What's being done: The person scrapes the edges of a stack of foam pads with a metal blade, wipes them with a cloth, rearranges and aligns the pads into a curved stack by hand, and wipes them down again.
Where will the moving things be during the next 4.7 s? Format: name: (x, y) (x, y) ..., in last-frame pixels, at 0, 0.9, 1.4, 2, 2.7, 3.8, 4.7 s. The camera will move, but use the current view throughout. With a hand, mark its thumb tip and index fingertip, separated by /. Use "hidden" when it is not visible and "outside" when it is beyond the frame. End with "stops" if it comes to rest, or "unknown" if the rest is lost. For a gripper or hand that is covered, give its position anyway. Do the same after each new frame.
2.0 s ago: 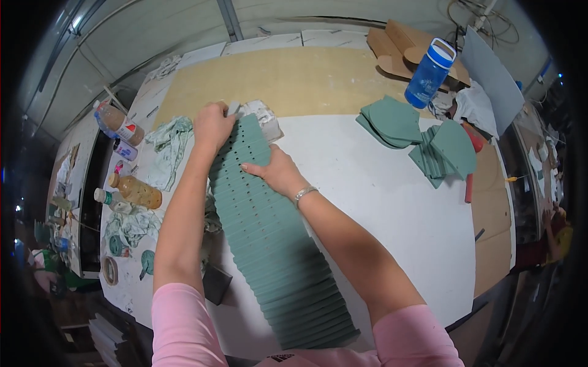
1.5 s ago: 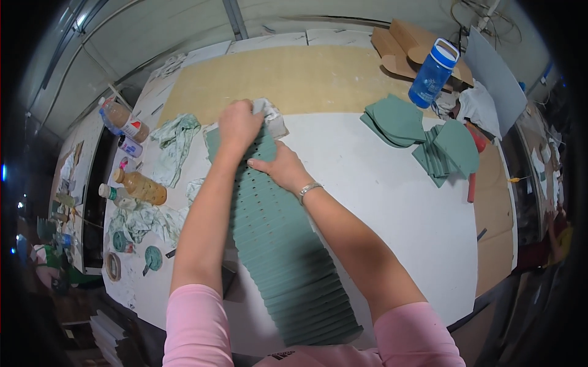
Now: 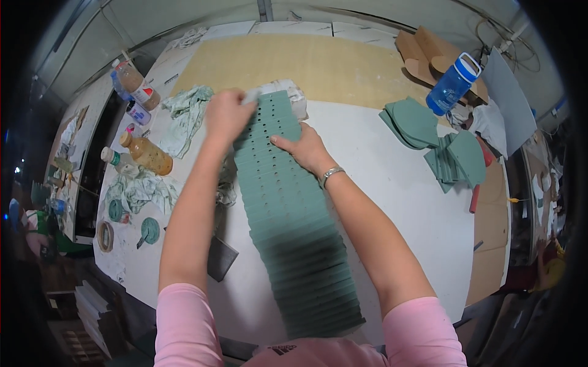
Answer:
stack of green foam pads: (288, 211) (294, 214) (295, 228) (301, 234) (300, 228) (290, 219) (288, 232)
small pale grey sanding block: (251, 96) (224, 163) (254, 189) (251, 237) (150, 236) (155, 237) (155, 237)
green-stained white wiping cloth: (225, 186) (225, 186) (225, 186) (225, 186) (225, 186) (325, 294) (312, 321)
left hand: (253, 105)/(245, 104) (224, 170)/(219, 162) (255, 196)/(251, 183) (254, 239)/(249, 230) (154, 237)/(148, 231) (267, 298)/(288, 296) (306, 334)/(322, 324)
right hand: (271, 141)/(288, 129) (272, 140)/(287, 128) (368, 274)/(370, 221) (334, 329)/(345, 281) (337, 328)/(347, 285) (329, 328)/(344, 280) (323, 323)/(340, 278)

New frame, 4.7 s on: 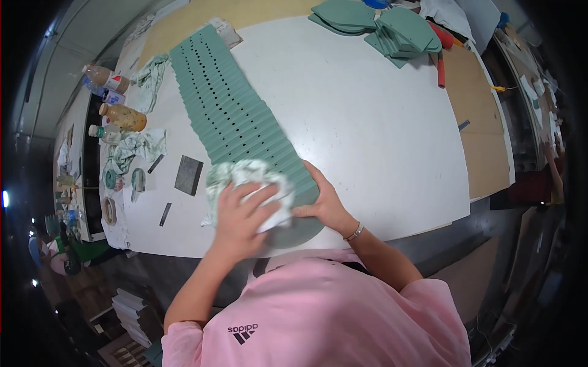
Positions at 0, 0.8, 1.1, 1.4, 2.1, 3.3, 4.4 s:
stack of green foam pads: (234, 124) (236, 126) (238, 130) (240, 130) (243, 136) (241, 137) (245, 118)
green-stained white wiping cloth: (250, 188) (225, 156) (206, 189) (205, 194) stops
left hand: (267, 222)/(277, 204) (225, 161)/(219, 137) (202, 193)/(187, 176) (255, 218)/(244, 200) (265, 227)/(256, 217) (226, 202)/(227, 206) (142, 195)/(139, 191)
right hand: (291, 214)/(300, 162) (293, 213)/(301, 161) (289, 214)/(302, 161) (289, 214)/(302, 156) (295, 220)/(306, 158) (296, 223)/(307, 162) (317, 216)/(326, 169)

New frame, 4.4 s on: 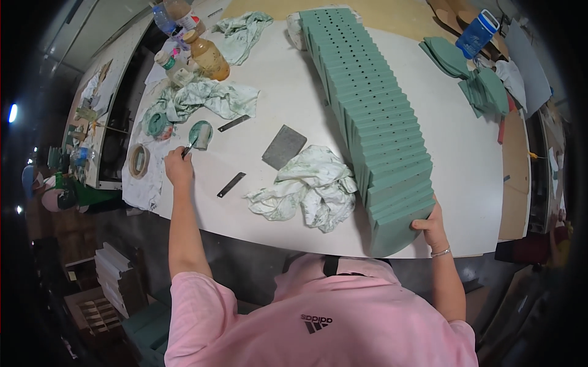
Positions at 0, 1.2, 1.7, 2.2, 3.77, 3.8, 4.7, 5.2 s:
stack of green foam pads: (377, 115) (374, 126) (363, 126) (363, 129) (363, 127) stops
metal blade with green-coated tip: (189, 147) (251, 133) (404, 187) (403, 182) (425, 174) (424, 173) (423, 169) (427, 168)
left hand: (187, 155)/(183, 150) (236, 151)/(239, 133) (370, 187)/(367, 181) (370, 183)/(368, 182) (385, 177)/(393, 175) (385, 175)/(391, 174) (389, 162)/(391, 160) (391, 162)/(396, 159)
right hand: (411, 224)/(417, 184) (403, 223)/(412, 179) (391, 225)/(407, 177) stops

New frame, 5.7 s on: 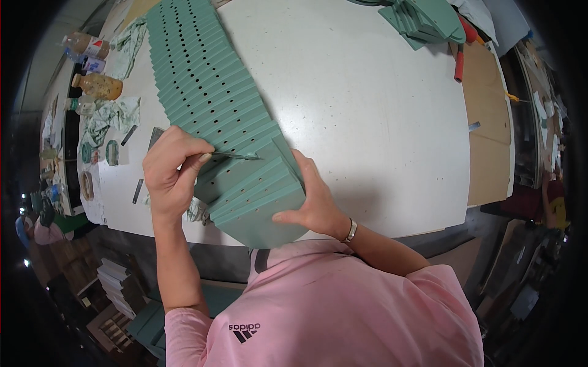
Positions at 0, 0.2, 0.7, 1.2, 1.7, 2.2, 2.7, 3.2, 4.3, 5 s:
stack of green foam pads: (213, 103) (213, 103) (213, 104) (213, 105) (213, 105) (209, 104) (229, 94) (239, 90) (218, 108) hidden
green-stained white wiping cloth: (197, 210) (197, 210) (197, 210) (197, 210) (197, 210) (197, 210) (197, 210) (197, 210) (198, 144) (229, 140)
metal blade with green-coated tip: (232, 155) (223, 150) (214, 173) (219, 169) (226, 170) (183, 158) (111, 168) stops
left hand: (206, 155)/(206, 151) (197, 151)/(194, 147) (188, 170)/(185, 170) (190, 168)/(189, 168) (203, 172)/(200, 172) (153, 166)/(151, 161) (109, 181)/(110, 180) (147, 169)/(141, 158) (198, 167)/(184, 149) (230, 153)/(224, 133)
right hand: (275, 218)/(293, 150) (275, 218)/(293, 150) (275, 218)/(295, 150) (275, 219)/(295, 150) (275, 219)/(295, 150) (274, 218)/(292, 150) (288, 218)/(305, 151) (291, 219)/(313, 155) (272, 211)/(295, 147) unknown

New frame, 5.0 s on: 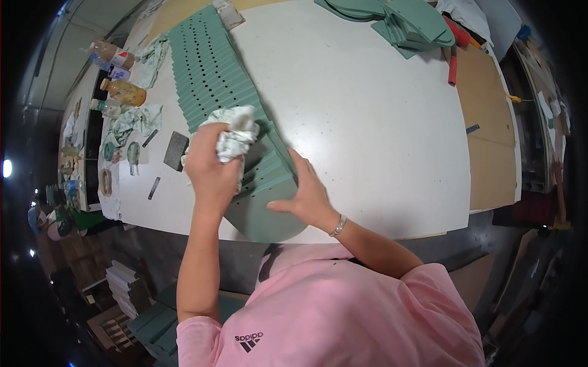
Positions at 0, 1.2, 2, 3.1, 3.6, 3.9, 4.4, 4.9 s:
green-stained white wiping cloth: (231, 134) (243, 150) (178, 174) (229, 160) (199, 194) (201, 200) (218, 175) (158, 147)
left hand: (234, 148)/(229, 129) (278, 177)/(296, 157) (171, 187)/(160, 165) (231, 176)/(247, 151) (204, 204)/(218, 185) (198, 211)/(208, 192) (208, 190)/(218, 173) (141, 127)/(144, 110)

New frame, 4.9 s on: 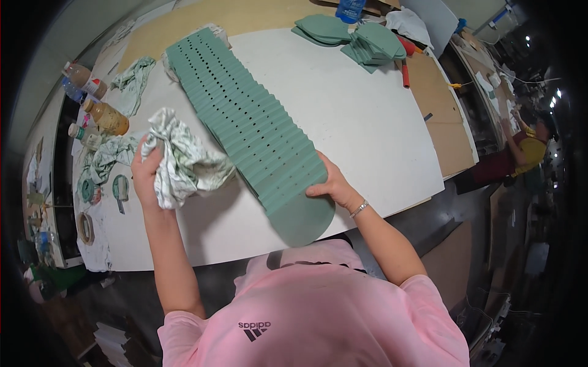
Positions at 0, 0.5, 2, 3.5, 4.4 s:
stack of green foam pads: (248, 124) (242, 125) hidden (235, 125) (230, 114)
green-stained white wiping cloth: (184, 163) (204, 133) (172, 115) (185, 86) (175, 46)
left hand: (161, 143)/(160, 125) (196, 141)/(206, 120) (164, 125)/(175, 110) (225, 81)/(231, 61) (168, 51)/(181, 41)

